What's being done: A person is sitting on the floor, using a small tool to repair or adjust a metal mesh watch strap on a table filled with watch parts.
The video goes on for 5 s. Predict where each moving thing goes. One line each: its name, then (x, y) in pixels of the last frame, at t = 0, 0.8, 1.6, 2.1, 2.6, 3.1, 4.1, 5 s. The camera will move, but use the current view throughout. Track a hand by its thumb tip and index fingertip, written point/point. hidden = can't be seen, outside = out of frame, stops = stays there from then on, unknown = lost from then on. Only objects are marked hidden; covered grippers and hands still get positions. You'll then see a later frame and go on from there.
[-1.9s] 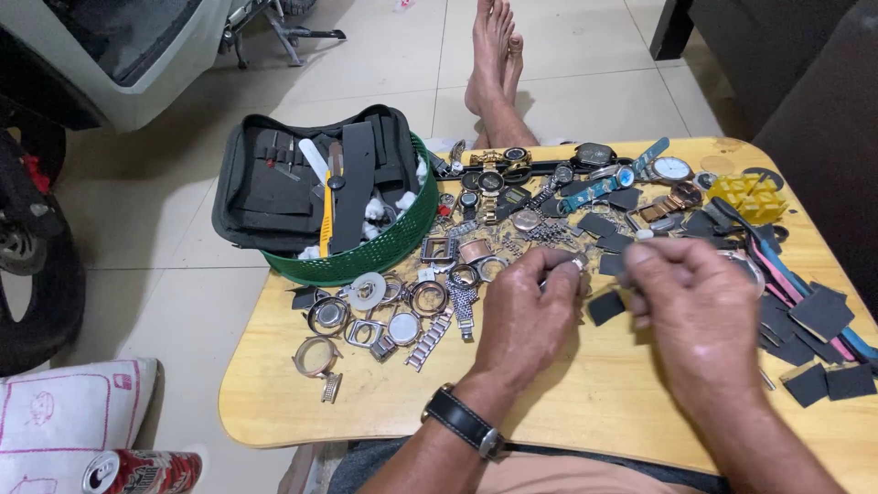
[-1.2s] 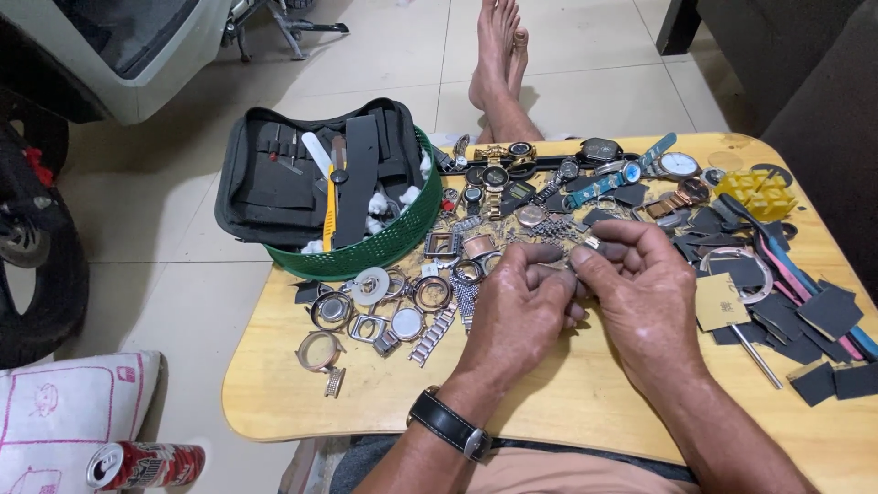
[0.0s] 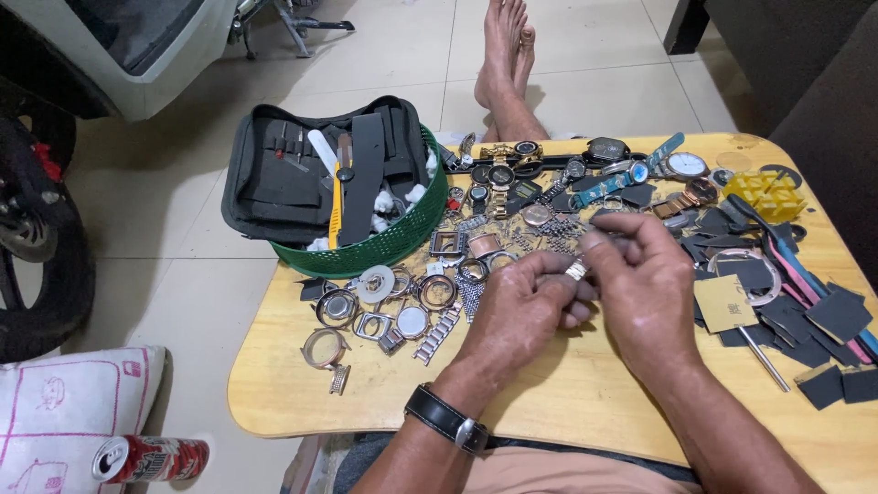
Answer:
silver metal watch strap: (576, 270) (558, 275) (559, 265) (568, 261) (544, 257) (540, 270) (520, 298) (520, 298)
small dark sandpaper piece: (583, 248) (573, 253) (561, 245) (575, 240) (563, 263) (548, 259) (541, 261) (538, 258)
left hand: (568, 287)/(580, 270) (559, 294)/(577, 263) (557, 274)/(567, 279) (549, 266)/(570, 275) (536, 280)/(547, 248) (527, 288)/(537, 268) (398, 288)/(394, 286) (400, 285)/(398, 290)
right hand: (600, 240)/(604, 222) (564, 266)/(571, 241) (563, 245)/(573, 227) (578, 233)/(583, 225) (572, 256)/(582, 245) (556, 263)/(560, 251) (546, 273)/(549, 258) (546, 272)/(548, 257)

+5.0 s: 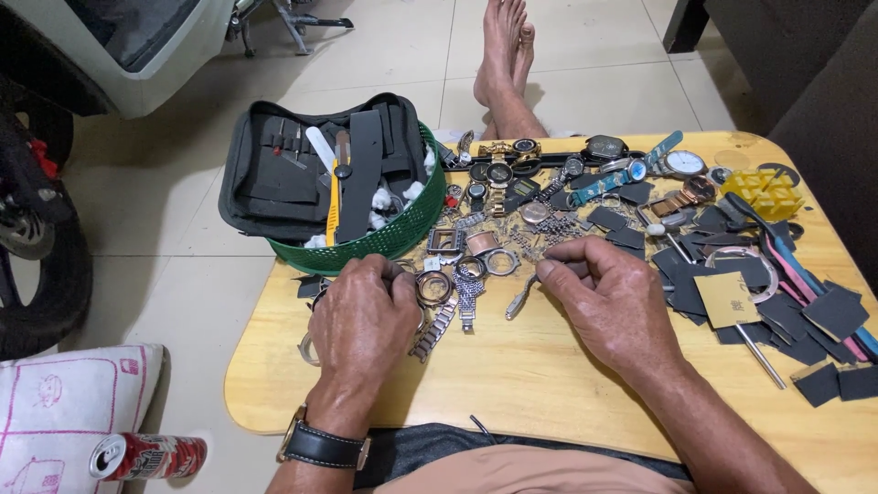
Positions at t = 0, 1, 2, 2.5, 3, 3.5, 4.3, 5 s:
small dark sandpaper piece: (538, 258) (572, 255) (574, 259) (574, 258) (569, 263) stops
left hand: (400, 284)/(398, 289) (566, 280)/(569, 278) (565, 277)/(572, 269) (563, 277)/(570, 269) (551, 273)/(558, 266) (548, 274)/(558, 266) (560, 281)/(576, 279) (571, 287)/(576, 280)
right hand: (546, 272)/(548, 257) (579, 243)/(583, 235) (585, 249)/(587, 241) (585, 250)/(585, 241) (580, 255)/(581, 246) (576, 256)/(579, 248) (576, 251)/(579, 242) (579, 262)/(579, 249)

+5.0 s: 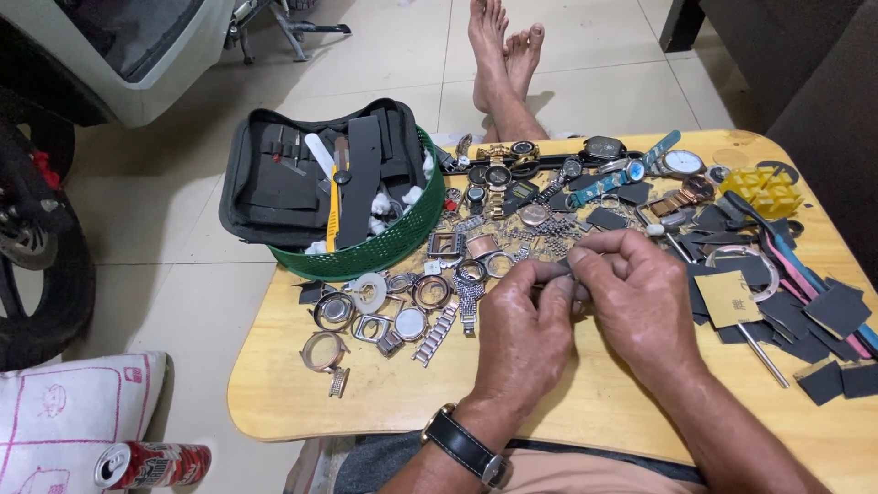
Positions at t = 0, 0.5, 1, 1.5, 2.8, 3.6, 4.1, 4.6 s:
small dark sandpaper piece: (567, 263) (569, 262) (593, 254) (569, 261) (581, 252) stops
left hand: (571, 288)/(576, 280) (570, 288)/(574, 283) (555, 279)/(566, 275) (566, 281)/(577, 276) (560, 278)/(574, 275) (557, 277)/(574, 274) (560, 272)/(576, 273) (565, 274)/(576, 275)
right hand: (579, 262)/(579, 250) (579, 261)/(578, 254) (604, 243)/(602, 234) (578, 259)/(578, 254) (591, 246)/(589, 245) (597, 239)/(590, 235) (591, 246)/(586, 241) (598, 239)/(595, 238)

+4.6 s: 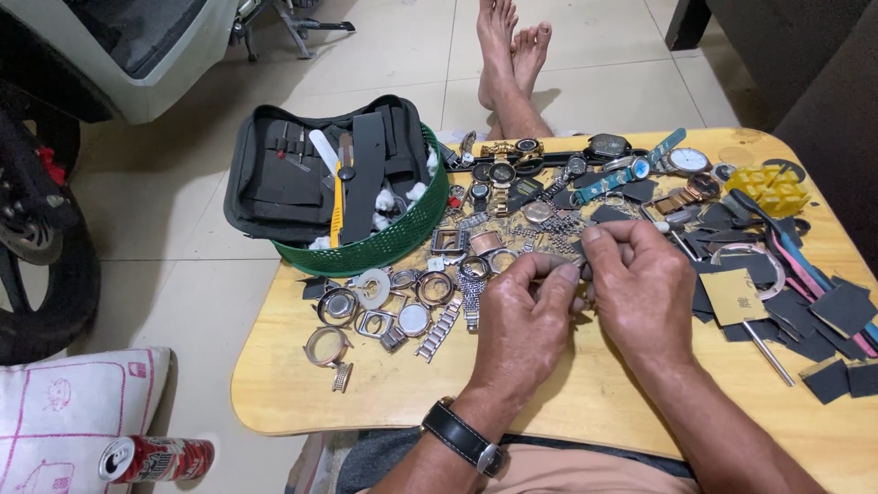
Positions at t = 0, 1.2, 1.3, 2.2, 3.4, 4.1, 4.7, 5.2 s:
round silver watch case: (578, 265) (593, 275) (588, 274) (585, 275) (583, 272) (583, 271) (572, 277) (572, 273)
small dark sandpaper piece: (583, 250) (587, 257) (581, 260) (585, 261) (596, 258) (595, 254) (571, 268) (573, 263)
left hand: (566, 270)/(577, 271) (586, 291)/(591, 288) (579, 286)/(586, 287) (583, 289)/(585, 293) (575, 276)/(569, 248) (581, 285)/(578, 274) (576, 289)/(578, 279) (576, 291)/(575, 276)
right hand: (599, 235)/(596, 234) (589, 241)/(590, 232) (588, 252)/(585, 242) (601, 255)/(587, 237) (605, 251)/(597, 233) (606, 248)/(604, 234) (584, 264)/(581, 238) (584, 262)/(583, 237)

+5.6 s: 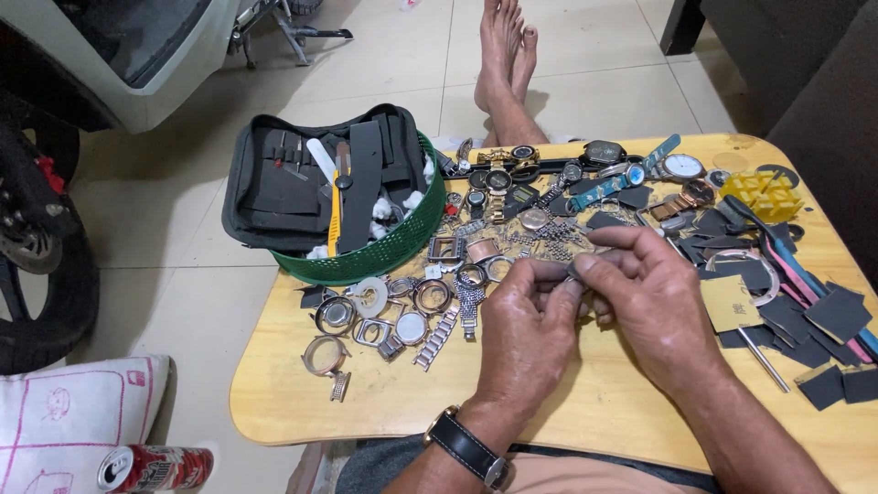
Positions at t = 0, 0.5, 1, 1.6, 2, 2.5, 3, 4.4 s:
round silver watch case: (571, 277) (572, 283) (566, 268) (577, 279) (571, 273) (584, 278) (590, 281) (572, 274)
left hand: (577, 292)/(575, 278) (575, 297)/(558, 256) (575, 289)/(575, 269) (567, 282)/(572, 266) (575, 288)/(575, 279) (584, 300)/(583, 292) (586, 301)/(590, 291) (572, 287)/(578, 284)
right hand: (587, 270)/(593, 238) (585, 270)/(584, 245) (584, 261)/(567, 248) (596, 260)/(584, 237) (588, 261)/(580, 245) (587, 252)/(583, 246) (590, 253)/(585, 251) (579, 262)/(570, 245)

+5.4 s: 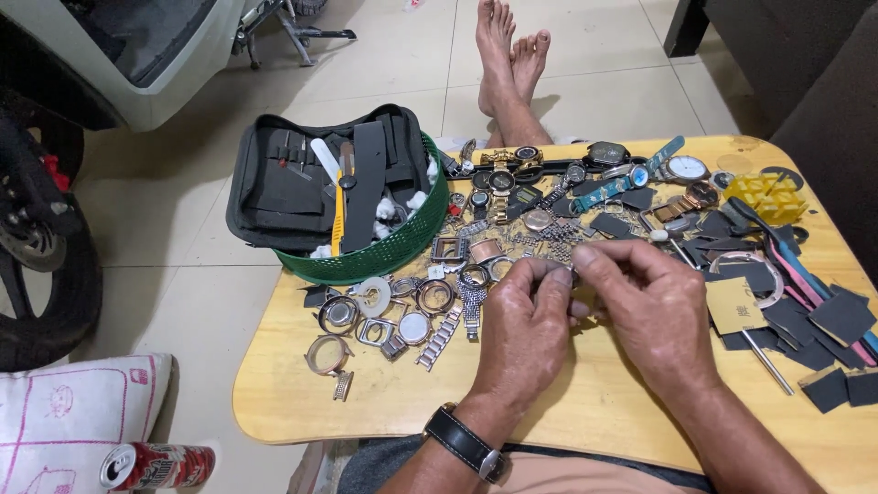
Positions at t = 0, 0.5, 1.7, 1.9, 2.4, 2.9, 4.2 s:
small dark sandpaper piece: (575, 262) (573, 256) (587, 255) (594, 254) (590, 257) (587, 259) (585, 264)
right hand: (581, 265)/(583, 256) (580, 268)/(582, 261) (597, 240)/(614, 243) (604, 240)/(620, 235) (600, 242)/(605, 234) (596, 254)/(600, 247) (592, 257)/(597, 246)

